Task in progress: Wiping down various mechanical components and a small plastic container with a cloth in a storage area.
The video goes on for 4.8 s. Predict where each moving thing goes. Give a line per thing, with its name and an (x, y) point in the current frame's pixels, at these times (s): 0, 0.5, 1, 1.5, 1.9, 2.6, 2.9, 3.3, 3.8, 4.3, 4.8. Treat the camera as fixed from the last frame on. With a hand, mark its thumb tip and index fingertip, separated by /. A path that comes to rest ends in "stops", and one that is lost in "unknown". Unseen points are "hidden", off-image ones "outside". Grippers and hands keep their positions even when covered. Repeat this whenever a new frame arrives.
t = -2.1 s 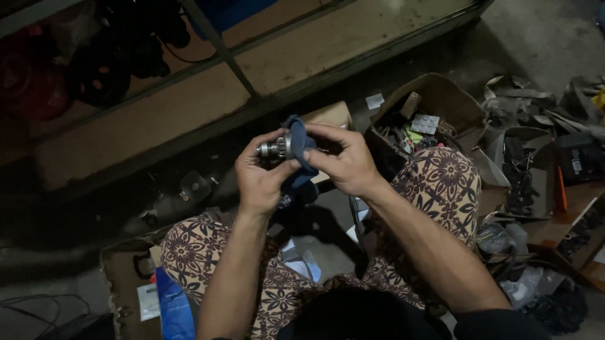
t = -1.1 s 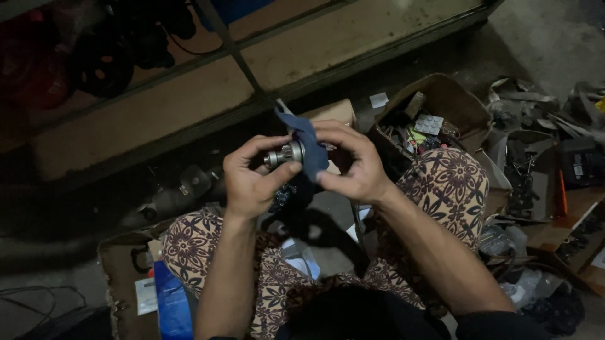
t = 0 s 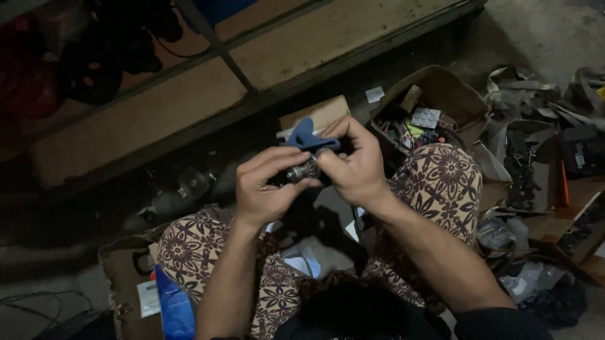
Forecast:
metal starter gear: (304, 170) (286, 152) (290, 141) (295, 154) (312, 165) (281, 160) (284, 158) (288, 150) (289, 144) (287, 145) (268, 135)
blue cloth: (310, 138) (341, 135) (304, 133) (309, 141) (321, 145) (304, 148) (303, 154) (308, 152) (325, 153) (303, 142) (319, 143)
left hand: (315, 182)/(304, 155) (285, 166)/(270, 145) (293, 160)/(276, 135) (304, 165)/(290, 141) (319, 178)/(307, 157) (299, 164)/(285, 143) (298, 166)/(288, 141) (292, 165)/(282, 140) (287, 160)/(275, 134) (294, 157)/(279, 135) (257, 141)/(268, 117)
right hand: (324, 152)/(328, 144) (367, 105)/(354, 95) (312, 151)/(315, 134) (306, 156)/(303, 132) (317, 133)/(315, 131) (335, 146)/(316, 133) (319, 153)/(312, 138) (318, 148)/(319, 136) (347, 118)/(338, 114) (308, 145)/(303, 127) (335, 116)/(327, 109)

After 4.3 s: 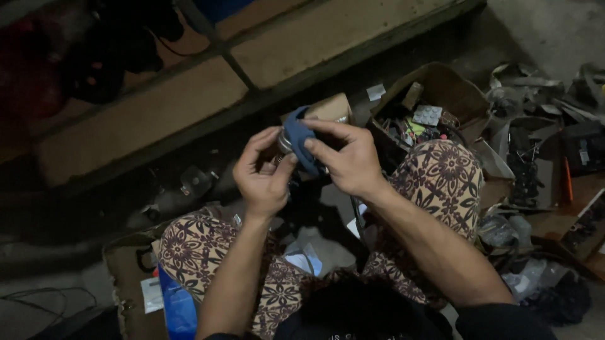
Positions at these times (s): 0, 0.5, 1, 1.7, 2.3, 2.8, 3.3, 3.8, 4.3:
metal starter gear: (285, 143) (266, 132) (285, 139) (283, 140) (286, 146) (256, 133) (285, 139) (281, 136) (290, 136)
blue cloth: (302, 139) (318, 140) (306, 175) (310, 142) (315, 153) (351, 149) (311, 167) (322, 136) (320, 149)
left hand: (293, 155)/(278, 133) (256, 138)/(267, 115) (295, 157)/(285, 125) (294, 155)/(280, 128) (295, 161)/(285, 134) (257, 148)/(241, 119) (294, 151)/(265, 126) (291, 149)/(264, 124) (297, 151)/(276, 122)
right hand: (307, 143)/(302, 124) (334, 112)/(326, 106) (308, 135)/(295, 132) (308, 153)/(305, 134) (308, 168)/(316, 143) (370, 99)/(356, 82) (328, 128)/(312, 118) (318, 131)/(313, 123) (328, 121)/(313, 125)

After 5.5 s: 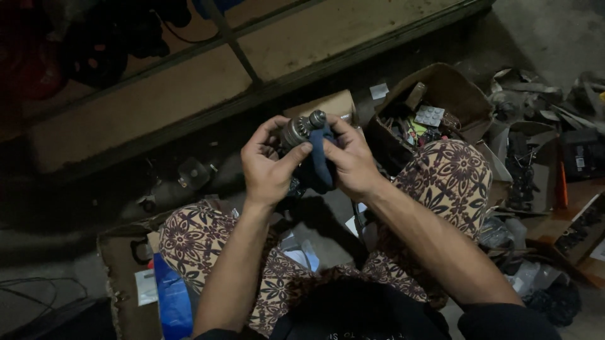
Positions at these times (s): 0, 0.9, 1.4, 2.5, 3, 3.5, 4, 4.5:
metal starter gear: (299, 130) (299, 130) (290, 131) (299, 144) (292, 137) (274, 124) (305, 124) outside
blue cloth: (321, 156) (323, 147) (324, 143) (322, 148) (330, 148) (291, 159) (311, 181) (257, 173)
left hand: (307, 147)/(292, 122) (308, 147)/(295, 127) (297, 144)/(271, 121) (302, 159)/(288, 132) (301, 151)/(284, 124) (254, 133)/(287, 129) (287, 136)/(315, 133) (199, 156)/(229, 148)
right hand: (318, 140)/(312, 124) (318, 141)/(315, 125) (322, 147)/(321, 133) (323, 156)/(319, 130) (331, 146)/(332, 127) (295, 161)/(292, 140) (303, 145)/(303, 119) outside

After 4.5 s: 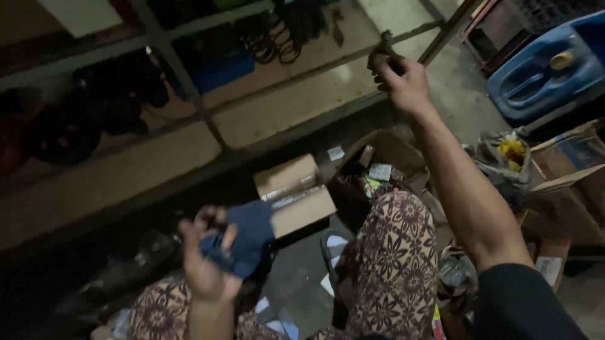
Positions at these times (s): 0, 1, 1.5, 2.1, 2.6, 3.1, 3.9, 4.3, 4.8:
metal starter gear: (386, 54) (349, 39) (347, 44) (360, 48) (360, 48) (360, 48) hidden hidden hidden
blue cloth: (243, 236) (245, 272) (244, 273) (257, 268) (265, 247) (296, 207) (249, 202) (221, 194) (248, 210)
left hand: (182, 225)/(213, 214) (183, 285)/(187, 279) (181, 278)/(200, 265) (191, 254)/(231, 246) (204, 235)/(242, 212) (286, 202)/(288, 202) (232, 200)/(221, 217) (207, 202)/(204, 200) (230, 206)/(212, 191)
right hand: (378, 61)/(375, 64) (348, 41)/(361, 49) (351, 52)/(350, 56) (370, 71)/(371, 77) (287, 256)/(286, 235) (318, 215)/(319, 201) (494, 256)/(499, 254) (439, 255)/(440, 256) (438, 256)/(439, 251)

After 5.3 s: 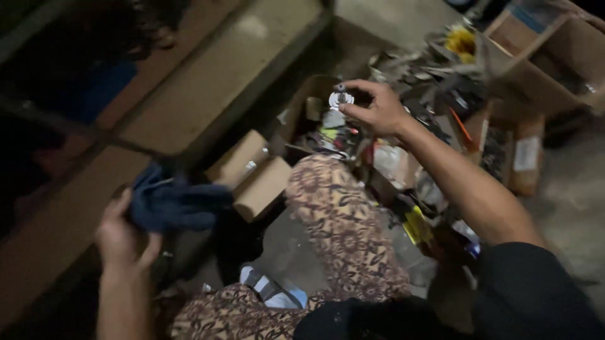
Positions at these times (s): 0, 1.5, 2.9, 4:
blue cloth: (172, 203) (146, 218) (153, 228) (100, 219)
headlight bulb: (340, 99) (144, 206) (130, 211) (139, 185)
left hand: (123, 193)/(133, 192) (121, 217)/(110, 207) (129, 213)/(126, 205) (81, 231)/(53, 223)
right hand: (343, 109)/(341, 89) (151, 215)/(131, 195) (154, 219)/(122, 216) (156, 202)/(140, 163)

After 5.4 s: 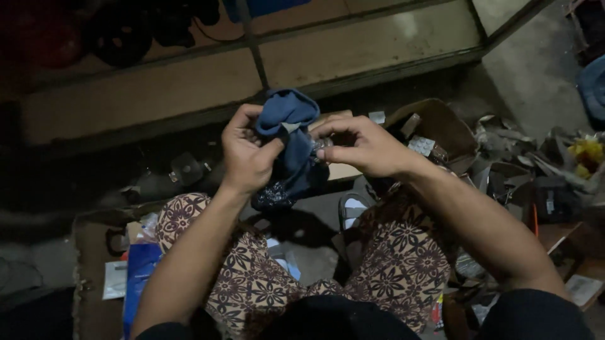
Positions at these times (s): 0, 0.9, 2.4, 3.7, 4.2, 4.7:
blue cloth: (290, 135) (295, 127) (299, 158) (274, 125) (288, 132) (285, 138)
headlight bulb: (320, 148) (318, 147) (319, 132) (321, 116) (320, 116) (313, 129)
left hand: (281, 137)/(274, 116) (293, 136)/(287, 117) (296, 129)/(307, 123) (240, 117)/(268, 104) (277, 138)/(276, 114) (282, 144)/(275, 124)
right hand: (321, 154)/(309, 142) (323, 155)/(315, 146) (316, 145)/(316, 121) (338, 120)/(341, 106) (338, 121)/(339, 105) (331, 139)/(333, 127)

